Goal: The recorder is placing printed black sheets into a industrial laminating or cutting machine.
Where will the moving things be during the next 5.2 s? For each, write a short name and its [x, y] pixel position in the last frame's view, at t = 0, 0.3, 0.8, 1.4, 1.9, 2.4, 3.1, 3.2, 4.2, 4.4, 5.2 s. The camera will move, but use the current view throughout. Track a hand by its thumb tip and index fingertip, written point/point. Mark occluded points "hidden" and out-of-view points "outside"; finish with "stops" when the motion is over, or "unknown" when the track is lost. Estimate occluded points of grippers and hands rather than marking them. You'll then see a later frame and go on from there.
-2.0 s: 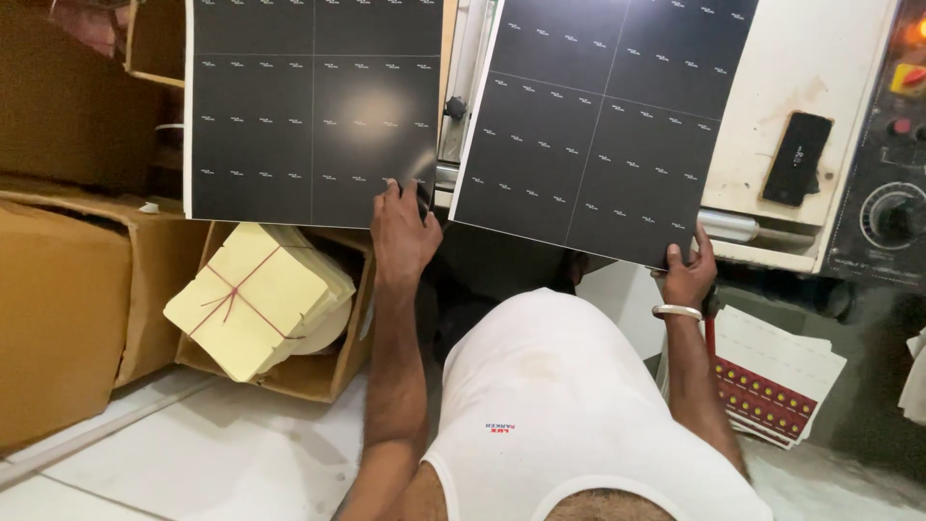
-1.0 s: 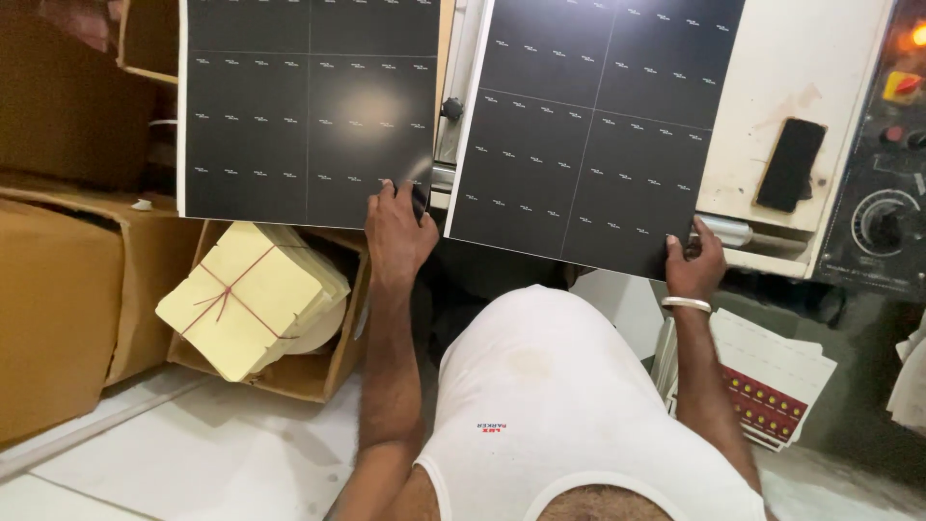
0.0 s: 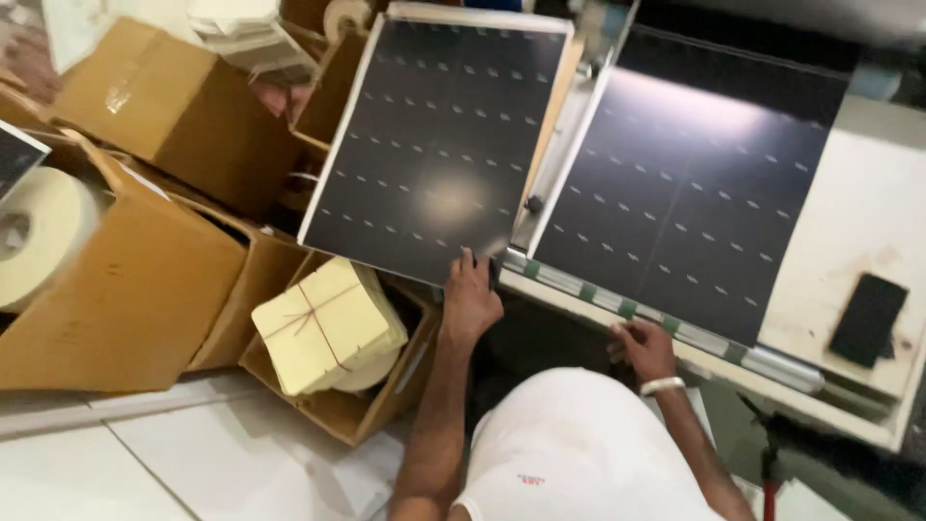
black printed sheet: [438, 142] [438, 142] [440, 140] [639, 222] [676, 224] [686, 224] [661, 260] [658, 265] [686, 211] [681, 177] [681, 177]
left hand: [487, 290]/[483, 252] [481, 290]/[483, 254] [503, 268]/[513, 261] [510, 287]/[487, 255] [493, 274]/[488, 259] [501, 294]/[494, 259] [499, 293]/[493, 259] [498, 293]/[492, 259] [496, 289]/[492, 258] [491, 286]/[486, 258] [479, 288]/[475, 263]
right hand: [614, 328]/[613, 330] [616, 324]/[613, 327] [613, 309]/[597, 312] [747, 362]/[765, 339] [726, 376]/[760, 360] [735, 373]/[770, 356] [716, 418]/[751, 397] [716, 424]/[750, 401] [723, 335]/[727, 327] [665, 353]/[665, 355] [647, 348]/[655, 357]

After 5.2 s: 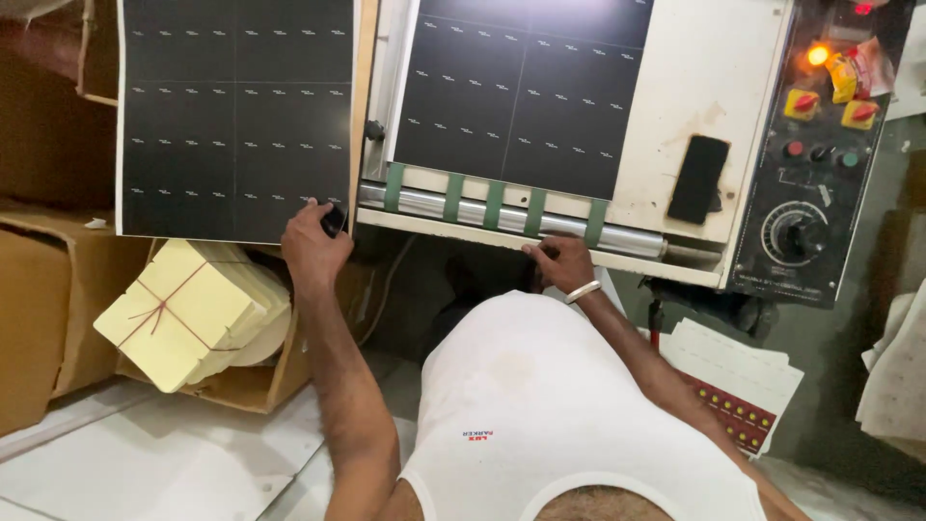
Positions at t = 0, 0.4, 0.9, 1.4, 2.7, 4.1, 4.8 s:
black printed sheet: [234, 87] [234, 87] [234, 87] [234, 87] [482, 135] [310, 77] [310, 77]
left hand: [339, 232]/[327, 204] [341, 229]/[330, 201] [341, 229]/[328, 199] [338, 233]/[331, 200] [367, 227]/[329, 198] [355, 224]/[330, 202] [350, 230]/[325, 204]
right hand: [525, 249]/[535, 256] [533, 239]/[541, 253] [535, 232]/[541, 251] [539, 221]/[542, 238] [611, 268]/[628, 243] [543, 229]/[542, 241] [545, 230]/[545, 242]

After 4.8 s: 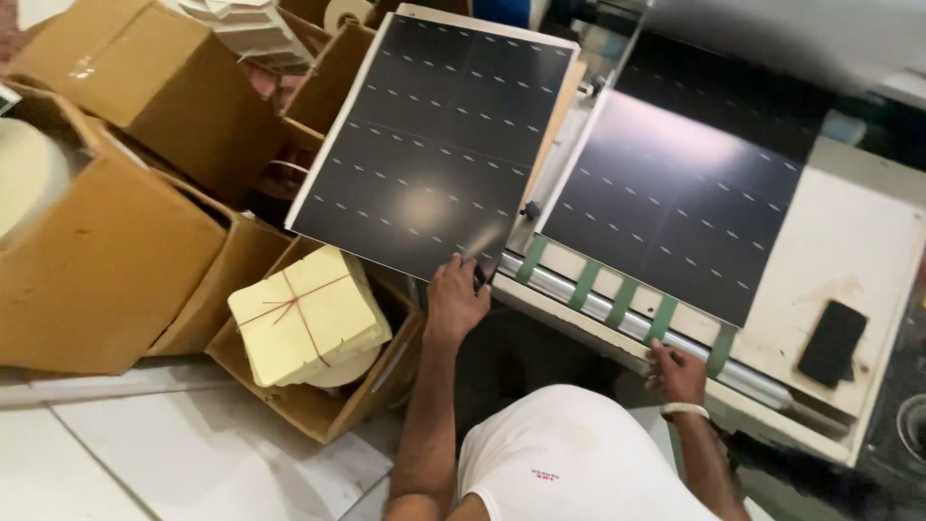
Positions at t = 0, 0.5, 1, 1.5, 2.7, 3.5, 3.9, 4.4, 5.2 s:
black printed sheet: [438, 145] [438, 145] [438, 145] [438, 145] [679, 230] [677, 222] [685, 202] stops
left hand: [485, 287]/[469, 259] [484, 292]/[471, 261] [485, 294]/[470, 264] [481, 293]/[468, 261] [510, 287]/[484, 255] [494, 296]/[481, 264] [491, 300]/[480, 266] [489, 297]/[478, 263] [482, 296]/[479, 260]
right hand: [655, 342]/[650, 354] [655, 339]/[650, 349] [654, 341]/[648, 351] [652, 338]/[647, 350] [734, 388]/[759, 365] [724, 361]/[758, 344] [689, 346]/[689, 344] [644, 344]/[640, 355] [645, 341]/[641, 354]

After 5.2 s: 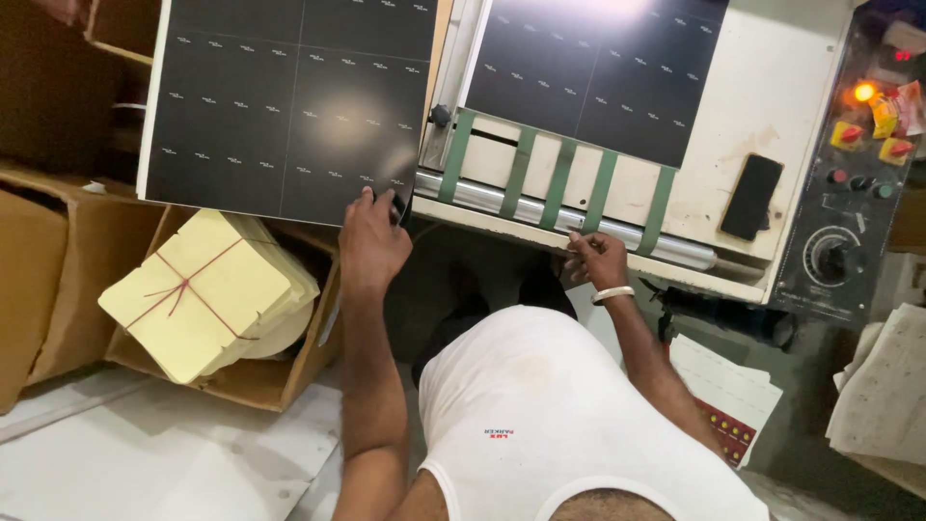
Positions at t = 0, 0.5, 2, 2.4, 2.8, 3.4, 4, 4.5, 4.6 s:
black printed sheet: [297, 61] [371, 130] [580, 129] [572, 133] [581, 111] [595, 52] stops
black printed sheet: hidden [295, 68] [295, 68] [295, 68] [295, 68] [295, 68] [295, 68] [267, 34] [326, 44]
left hand: [393, 225]/[381, 184] [500, 237]/[501, 228] [410, 213]/[385, 185] [408, 216]/[384, 187] [407, 218]/[383, 188] [393, 220]/[373, 187] [391, 235]/[372, 200] [396, 196]/[400, 190] [472, 225]/[468, 214]
right hand: [575, 233]/[573, 247] [547, 216]/[518, 219] [633, 283]/[662, 259] [635, 288]/[663, 264] [643, 240]/[669, 216] [563, 239]/[560, 240] [550, 240]/[550, 251] [539, 235]/[529, 236] [533, 222]/[509, 224]

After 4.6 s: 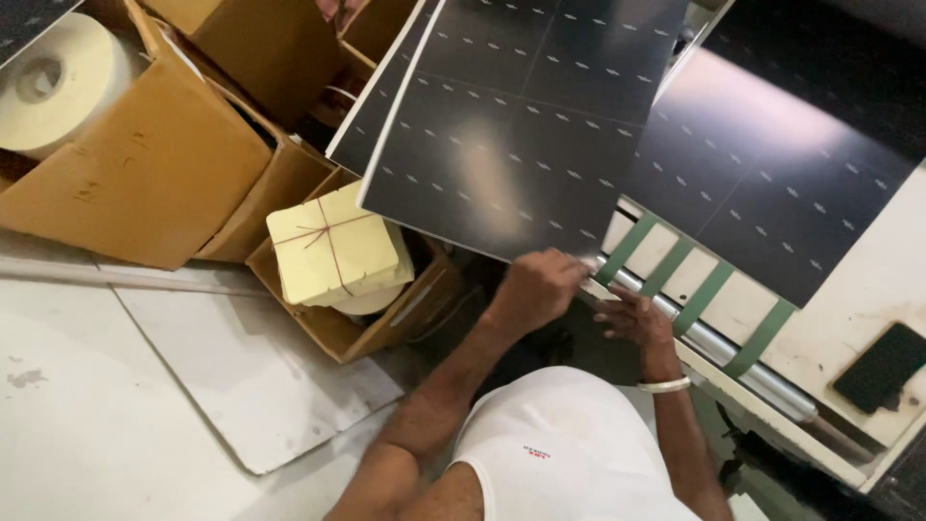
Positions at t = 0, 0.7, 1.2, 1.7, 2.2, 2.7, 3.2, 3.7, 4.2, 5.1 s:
black printed sheet: [521, 98] [733, 225] [731, 212] [727, 219] [717, 248] [751, 217] [808, 205] [808, 205] [808, 205] hidden
black printed sheet: [369, 109] [369, 109] [369, 109] [369, 109] [369, 109] [369, 109] [369, 109] [517, 81] [588, 157] [730, 208]
left hand: [585, 280]/[585, 269] [523, 252]/[507, 211] [517, 254]/[513, 214] [515, 254]/[512, 215] [516, 254]/[514, 214] [517, 253]/[515, 214] [518, 250]/[515, 211] [506, 220]/[503, 204] [629, 342]/[627, 325] [501, 168]/[493, 158]
right hand: [641, 299]/[615, 293] [744, 383]/[785, 372] [733, 373]/[775, 366] [726, 386]/[768, 372] [710, 418]/[752, 406] [747, 348]/[788, 339] [676, 318]/[673, 318] [660, 318]/[658, 321] [635, 307]/[633, 296] [744, 363]/[776, 358]

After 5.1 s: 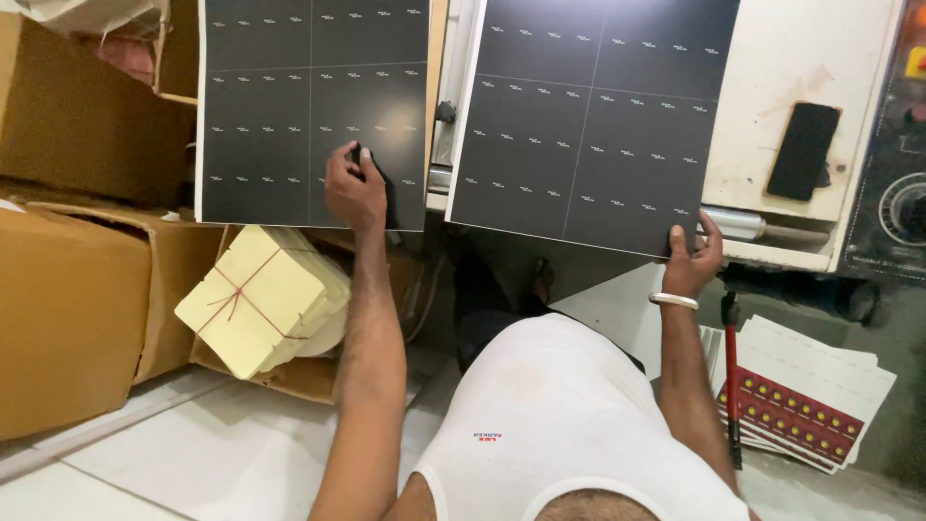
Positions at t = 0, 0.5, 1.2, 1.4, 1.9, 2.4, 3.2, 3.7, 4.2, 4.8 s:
black printed sheet: [590, 90] [595, 82] [598, 81] [598, 79] [589, 123] [594, 90] [596, 96] [596, 96] [596, 96] hidden
black printed sheet: [311, 72] [311, 72] [311, 72] [311, 72] [311, 72] [311, 72] [313, 112] [318, 109] [358, 110] [596, 96]
left hand: [364, 151]/[352, 144] [366, 149]/[356, 143] [365, 148]/[355, 142] [363, 149]/[354, 142] [363, 148]/[354, 142] [365, 150]/[353, 145] [380, 189]/[376, 187] [419, 209]/[405, 195] [490, 187]/[478, 181] [362, 153]/[352, 143]
right hand: [676, 229]/[701, 211] [680, 220]/[699, 205] [682, 219]/[700, 203] [679, 221]/[703, 202] [665, 273]/[691, 251] [678, 221]/[701, 197] [625, 220]/[632, 201] [627, 222]/[633, 206] [571, 219]/[565, 206] [694, 234]/[713, 202]

